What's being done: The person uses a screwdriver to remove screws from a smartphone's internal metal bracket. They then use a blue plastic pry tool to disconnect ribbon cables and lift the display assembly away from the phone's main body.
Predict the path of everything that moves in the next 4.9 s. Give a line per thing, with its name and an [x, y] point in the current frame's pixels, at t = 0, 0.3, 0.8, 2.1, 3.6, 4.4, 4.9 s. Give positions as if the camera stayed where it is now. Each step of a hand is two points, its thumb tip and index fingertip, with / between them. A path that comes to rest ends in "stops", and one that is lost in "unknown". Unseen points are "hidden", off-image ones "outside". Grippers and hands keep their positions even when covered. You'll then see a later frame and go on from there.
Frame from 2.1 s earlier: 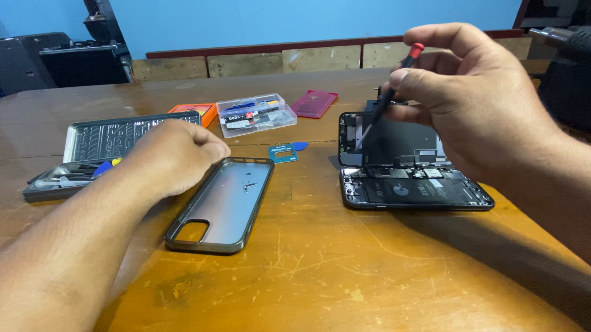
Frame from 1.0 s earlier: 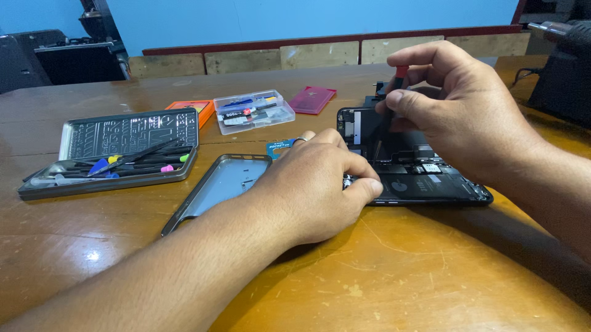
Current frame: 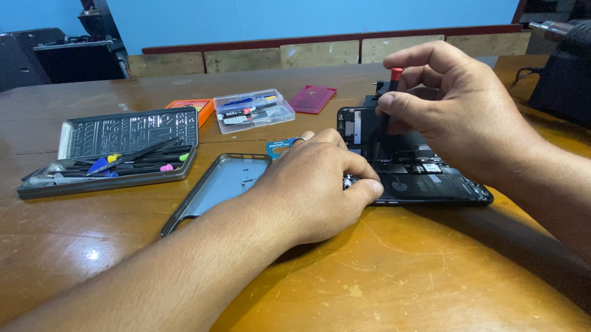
black screwdriver with red cap: [386, 114] [386, 114] [384, 114] [384, 115] [390, 111] [388, 92] [388, 95]
left hand: [378, 191]/[372, 193] [382, 191]/[372, 189] [376, 192]/[373, 188] [383, 193]/[371, 189] [381, 193]/[372, 189] [360, 152]/[344, 154] [232, 145]/[229, 146]
right hand: [386, 100]/[388, 68] [385, 99]/[387, 68] [382, 98]/[386, 68] [380, 97]/[377, 68] [392, 92]/[388, 67] [406, 58]/[404, 40] [408, 62]/[409, 39]

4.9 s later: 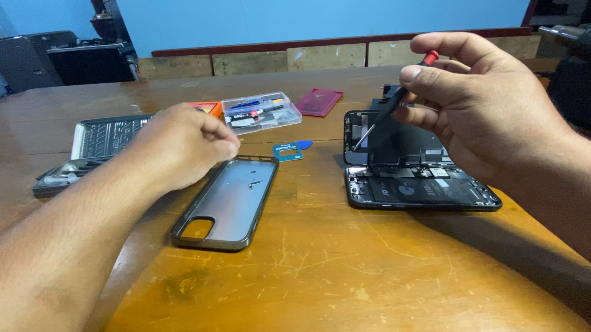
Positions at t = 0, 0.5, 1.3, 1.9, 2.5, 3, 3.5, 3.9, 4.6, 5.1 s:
black screwdriver with red cap: [395, 100] [400, 97] [497, 109] [503, 118] [531, 133] [502, 172] stops
blue plastic pry tool: hidden hidden [549, 170] [549, 170] [549, 170] [549, 170] [555, 171] [565, 162] [440, 115] [435, 135]
left hand: [240, 147]/[236, 148] [228, 155]/[229, 154] [374, 165]/[370, 164] [398, 175]/[388, 178] [391, 177]/[384, 178] [392, 177]/[387, 180] [391, 178]/[385, 182] [392, 177]/[386, 182] [407, 168]/[396, 167] [390, 164]/[382, 164]
right hand: [416, 68]/[417, 45] [419, 65]/[419, 45] [485, 84]/[483, 80] [495, 93]/[489, 86] [526, 110]/[519, 106] [497, 129]/[495, 123] [521, 159]/[524, 152] [546, 157]/[540, 150] [449, 97]/[441, 107] [435, 135]/[442, 135]

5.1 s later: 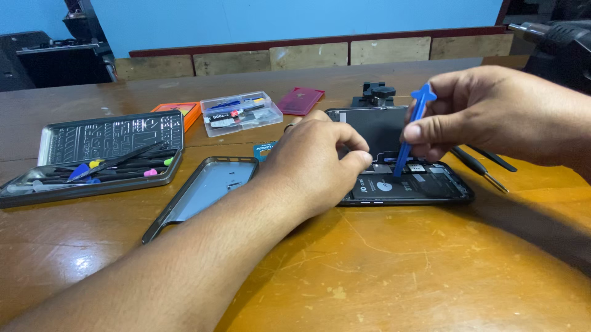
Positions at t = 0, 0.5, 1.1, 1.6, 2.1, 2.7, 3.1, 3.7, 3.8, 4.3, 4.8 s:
blue plastic pry tool: [412, 131] [406, 131] [398, 130] [398, 130] [399, 131] [404, 117] [453, 70] [470, 145] [465, 149] stops
small metal bracket plate: [381, 169] [381, 169] [381, 169] [379, 169] [374, 169] [383, 157] [388, 148] stops
left hand: [369, 161]/[361, 161] [366, 160]/[360, 164] [375, 177]/[362, 178] [369, 173]/[359, 173] [349, 169]/[347, 170] [349, 168]/[347, 172] [352, 167]/[349, 170] [382, 146]/[374, 131] [388, 147]/[382, 128] [377, 148]/[370, 134] [347, 144]/[346, 149]
right hand: [412, 131]/[420, 131] [401, 133]/[406, 132] [394, 134]/[401, 134] [395, 139]/[404, 134] [396, 138]/[402, 136] [405, 121]/[411, 123] [458, 63]/[454, 63] [464, 134]/[471, 119] [462, 132]/[471, 120] [489, 132]/[496, 128] [462, 143]/[481, 147]

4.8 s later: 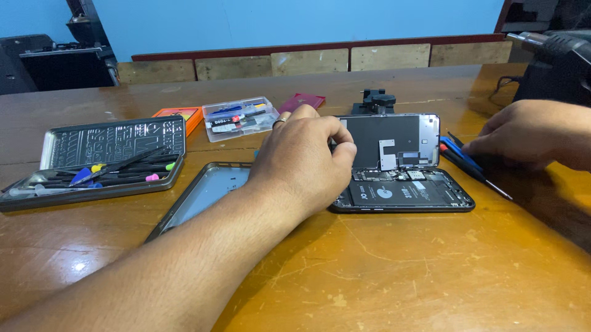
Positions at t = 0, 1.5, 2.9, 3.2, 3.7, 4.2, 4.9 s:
black curved tweezers: [484, 157] [488, 106] [440, 157] [445, 156] [441, 157] [438, 147] [339, 128]
small metal bracket plate: [388, 155] [388, 155] [388, 155] [389, 155] [389, 155] [388, 143] [298, 126]
left hand: [347, 150]/[346, 154] [347, 161]/[348, 167] [349, 163]/[351, 167] [348, 164]/[351, 168] [349, 164]/[349, 170] [348, 165]/[347, 170] [370, 200]/[362, 199]
right hand: [461, 149]/[481, 152] [486, 111]/[487, 109] [427, 146]/[434, 153] [429, 147]/[437, 153] [424, 149]/[430, 153] [422, 137]/[429, 144] [332, 122]/[340, 125]

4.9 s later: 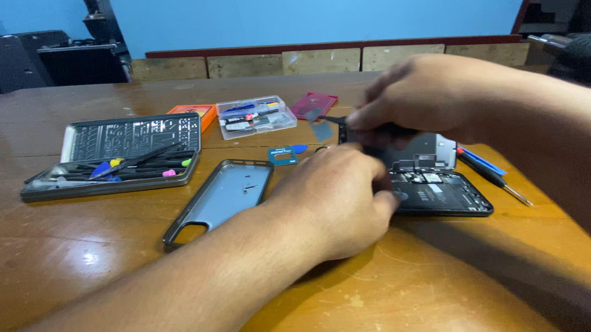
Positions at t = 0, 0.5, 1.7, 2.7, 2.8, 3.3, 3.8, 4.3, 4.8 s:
blue plastic pry tool: [482, 161] [482, 161] [482, 161] [482, 161] [482, 161] [482, 161] [482, 161] [493, 163] [504, 92]
black curved tweezers: [369, 126] [288, 155] [345, 122] [526, 157] [523, 159] [539, 177] stops
small metal bracket plate: [319, 124] [255, 173] [244, 187] stops
left hand: [390, 200]/[381, 199] [357, 217]/[367, 212] [359, 203]/[353, 198] [390, 182]/[387, 186] [396, 185]/[389, 188] [400, 192]/[389, 193] [400, 192]/[387, 191] [398, 192]/[383, 194] [393, 190]/[381, 190]
right hand: [352, 121]/[360, 125] [275, 155]/[284, 152] [350, 114]/[353, 122] [522, 161]/[524, 150] [516, 163]/[517, 152] [498, 148]/[513, 142] [485, 149]/[487, 145] [484, 153]/[486, 140] [507, 82]/[500, 70]

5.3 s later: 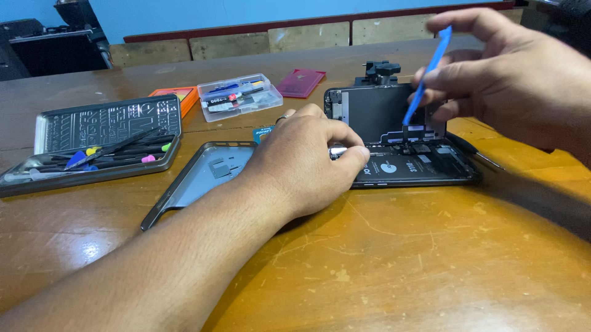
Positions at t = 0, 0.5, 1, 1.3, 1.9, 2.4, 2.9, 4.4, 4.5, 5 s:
blue plastic pry tool: [427, 77] [391, 103] [382, 111] [383, 115] [388, 117] [392, 129] [387, 123] [409, 109] [411, 109] [415, 112]
left hand: [363, 156]/[356, 156] [364, 167]/[355, 161] [365, 171]/[355, 164] [374, 179]/[356, 169] [383, 199]/[356, 168] [382, 200]/[355, 169] [381, 199]/[356, 168] [384, 200]/[357, 170] stops
right hand: [439, 76]/[437, 30] [395, 101]/[383, 67] [388, 116]/[371, 80] [392, 123]/[379, 107] [395, 123]/[382, 114] [393, 143]/[386, 135] [385, 130]/[382, 125] [415, 102]/[405, 96] [417, 102]/[407, 97] [424, 107]/[418, 103]

